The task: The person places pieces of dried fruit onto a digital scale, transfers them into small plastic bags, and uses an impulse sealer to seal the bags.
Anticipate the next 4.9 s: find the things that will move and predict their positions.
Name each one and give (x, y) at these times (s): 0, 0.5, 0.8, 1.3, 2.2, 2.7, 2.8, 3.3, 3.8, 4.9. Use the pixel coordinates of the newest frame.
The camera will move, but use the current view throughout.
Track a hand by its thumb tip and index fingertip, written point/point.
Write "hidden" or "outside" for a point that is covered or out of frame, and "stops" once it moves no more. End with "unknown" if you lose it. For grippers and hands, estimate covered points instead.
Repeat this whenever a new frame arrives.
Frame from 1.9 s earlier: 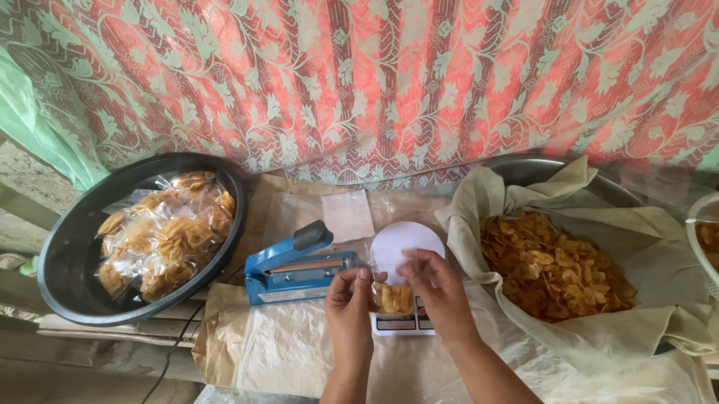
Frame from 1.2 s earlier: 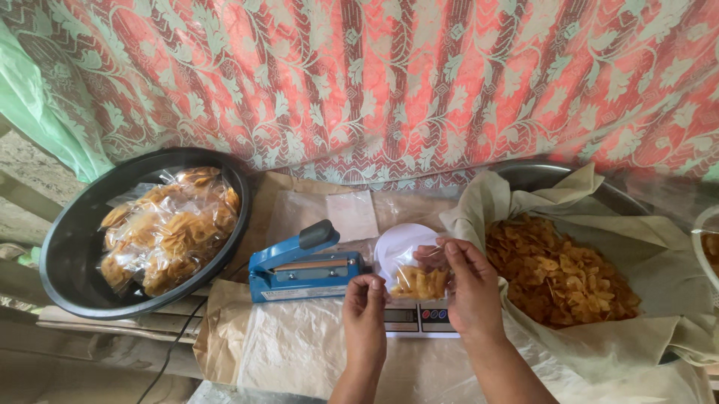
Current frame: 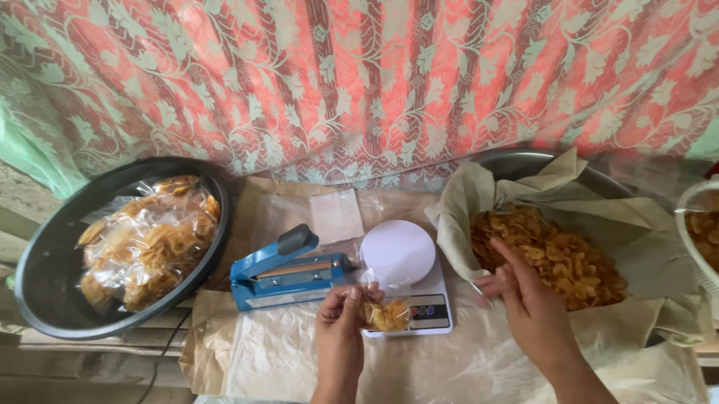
small clear bag of dried fruit chips: (386, 310) (386, 300) (359, 241) (305, 254) (296, 262) stops
blue impulse sealer: (289, 276) (289, 276) (289, 276) (289, 276) (289, 276) (289, 276) (289, 276) (276, 267) (287, 265) (287, 265)
left hand: (355, 291)/(366, 292) (356, 274)/(371, 274) (314, 263)/(327, 256) (296, 282)/(296, 268) (296, 275)/(296, 269) stops
right hand: (482, 278)/(478, 252) (403, 265)/(396, 261) (371, 222)/(370, 218) (328, 241)/(324, 233) (328, 272)/(316, 264) (332, 276)/(319, 267) (333, 274)/(320, 267) (306, 248)/(288, 231) (323, 286)/(305, 266) (323, 278)/(312, 262)

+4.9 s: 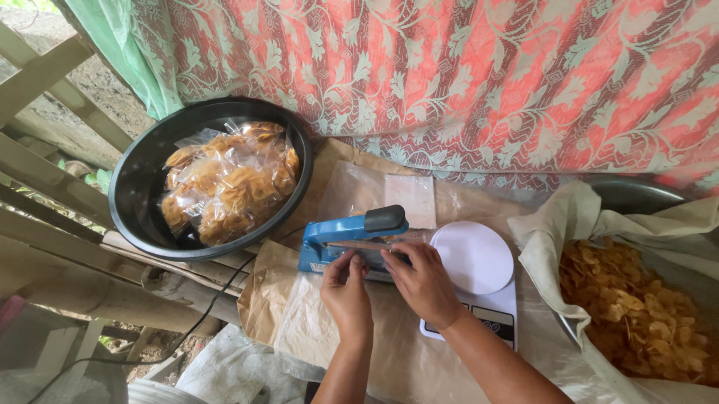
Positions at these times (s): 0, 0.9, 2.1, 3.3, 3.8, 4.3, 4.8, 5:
small clear bag of dried fruit chips: (371, 249) (372, 249) (369, 221) stops
left hand: (355, 257)/(355, 251) (361, 262)/(354, 254) (363, 259)/(353, 253) (361, 264)/(345, 257) (353, 271)/(349, 266) (350, 265)/(360, 239) (354, 265)/(365, 238) (354, 275)/(356, 247)
right hand: (390, 270)/(384, 251) (399, 272)/(395, 262) (402, 246)/(396, 227) (401, 255)/(392, 238) (404, 252)/(396, 238) stops

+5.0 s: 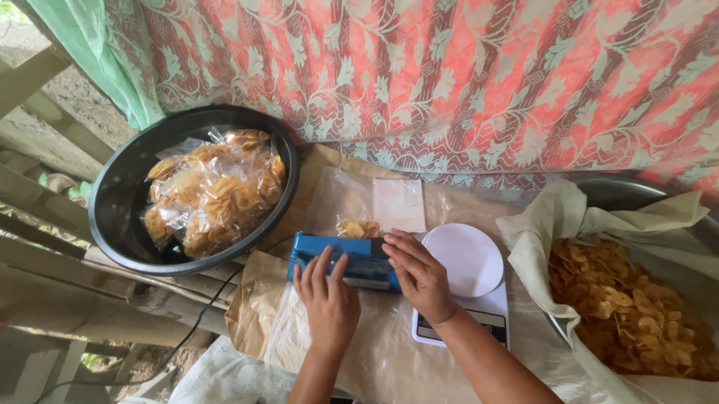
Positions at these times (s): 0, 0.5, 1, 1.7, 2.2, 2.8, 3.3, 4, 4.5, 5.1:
small clear bag of dried fruit chips: (358, 229) (358, 229) (357, 228) (399, 310) (419, 331) (403, 335) (399, 350) (399, 331) (396, 335) (380, 322)
left hand: (343, 283)/(344, 255) (338, 273)/(338, 261) (338, 268)/(338, 261) (371, 284)/(370, 276) (382, 297)/(391, 296) (378, 303)/(386, 305) (377, 304)/(385, 310) (369, 301)/(374, 302) (369, 302)/(374, 306) (350, 294)/(362, 297)
right hand: (392, 259)/(385, 246) (391, 258)/(384, 244) (385, 245)/(378, 232) (409, 291)/(412, 261) (433, 291)/(423, 294) (422, 300)/(413, 296) (415, 306)/(405, 306) (430, 300)/(421, 306) (422, 302)/(414, 306) (423, 297)/(409, 286)

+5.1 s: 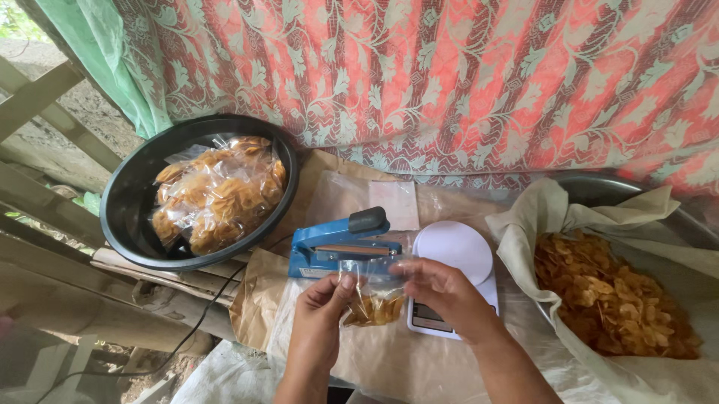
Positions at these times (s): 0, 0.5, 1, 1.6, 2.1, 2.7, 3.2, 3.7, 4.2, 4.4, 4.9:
small clear bag of dried fruit chips: (373, 299) (377, 303) (408, 224) (346, 244) (349, 247) (352, 243) (348, 220) stops
left hand: (346, 280)/(358, 283) (354, 284)/(364, 287) (343, 270)/(351, 274) (341, 266)/(340, 255) (340, 258)/(348, 260) (339, 261)/(346, 262) (334, 260)/(342, 261) (333, 259)/(342, 261) (332, 264)/(344, 267) (332, 264)/(337, 268) (331, 264)/(341, 238)
right hand: (414, 281)/(400, 271) (406, 282)/(397, 278) (412, 201)/(416, 196) (367, 256)/(363, 249) (377, 266)/(370, 255) (392, 220)/(385, 200) (378, 242)/(366, 225) (376, 247)/(367, 232) (376, 246)/(370, 235) stops

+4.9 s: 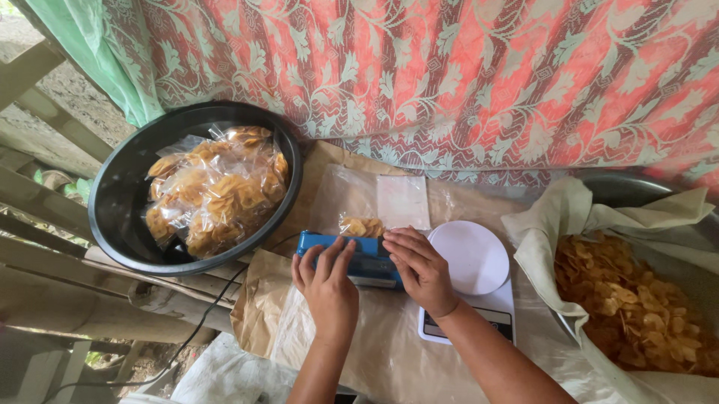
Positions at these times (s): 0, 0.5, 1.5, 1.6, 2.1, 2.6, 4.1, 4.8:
small clear bag of dried fruit chips: (362, 227) (362, 227) (362, 227) (357, 228) (376, 269) (392, 365) (211, 184) hidden
left hand: (338, 270)/(350, 243) (341, 272)/(353, 242) (340, 274)/(345, 260) (339, 272)/(344, 259) (349, 270)/(356, 257) (385, 301)/(381, 290) (240, 185)/(201, 163) (311, 236)/(312, 221)
right hand: (391, 254)/(385, 242) (393, 253)/(388, 241) (389, 254)/(382, 238) (389, 253)/(381, 236) (396, 277)/(406, 215) (403, 349)/(392, 318) (454, 365)/(444, 342) (414, 235)/(406, 226)

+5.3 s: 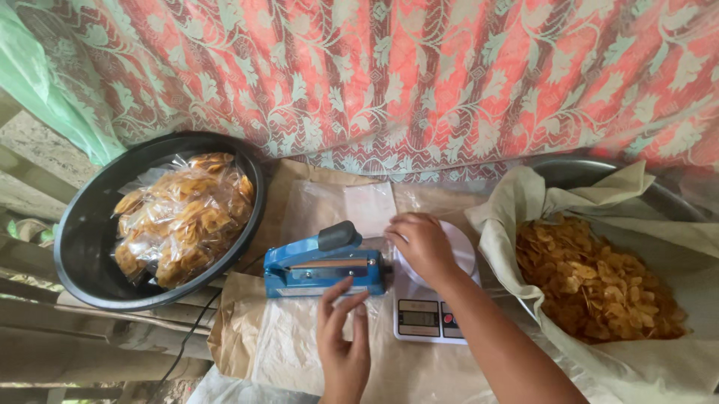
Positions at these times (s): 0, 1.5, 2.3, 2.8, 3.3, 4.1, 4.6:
small clear empty plastic bag: (382, 241) (441, 327) (452, 295) (520, 288) (550, 259) (592, 230) (574, 212)
pinch of dried fruit chips: hidden hidden (617, 287) (589, 276) (638, 298) (631, 254) (577, 246)
left hand: (361, 306)/(365, 294) (428, 340)/(416, 338) (438, 300)/(440, 292) (509, 294)/(513, 285) (545, 275)/(547, 258) (585, 256)/(597, 245) (567, 224)/(577, 207)
right hand: (390, 239)/(390, 234) (586, 278)/(581, 259) (615, 288)/(620, 285) (597, 275)/(592, 269) (643, 302)/(645, 295) (636, 266)/(626, 254) (585, 256)/(590, 238)

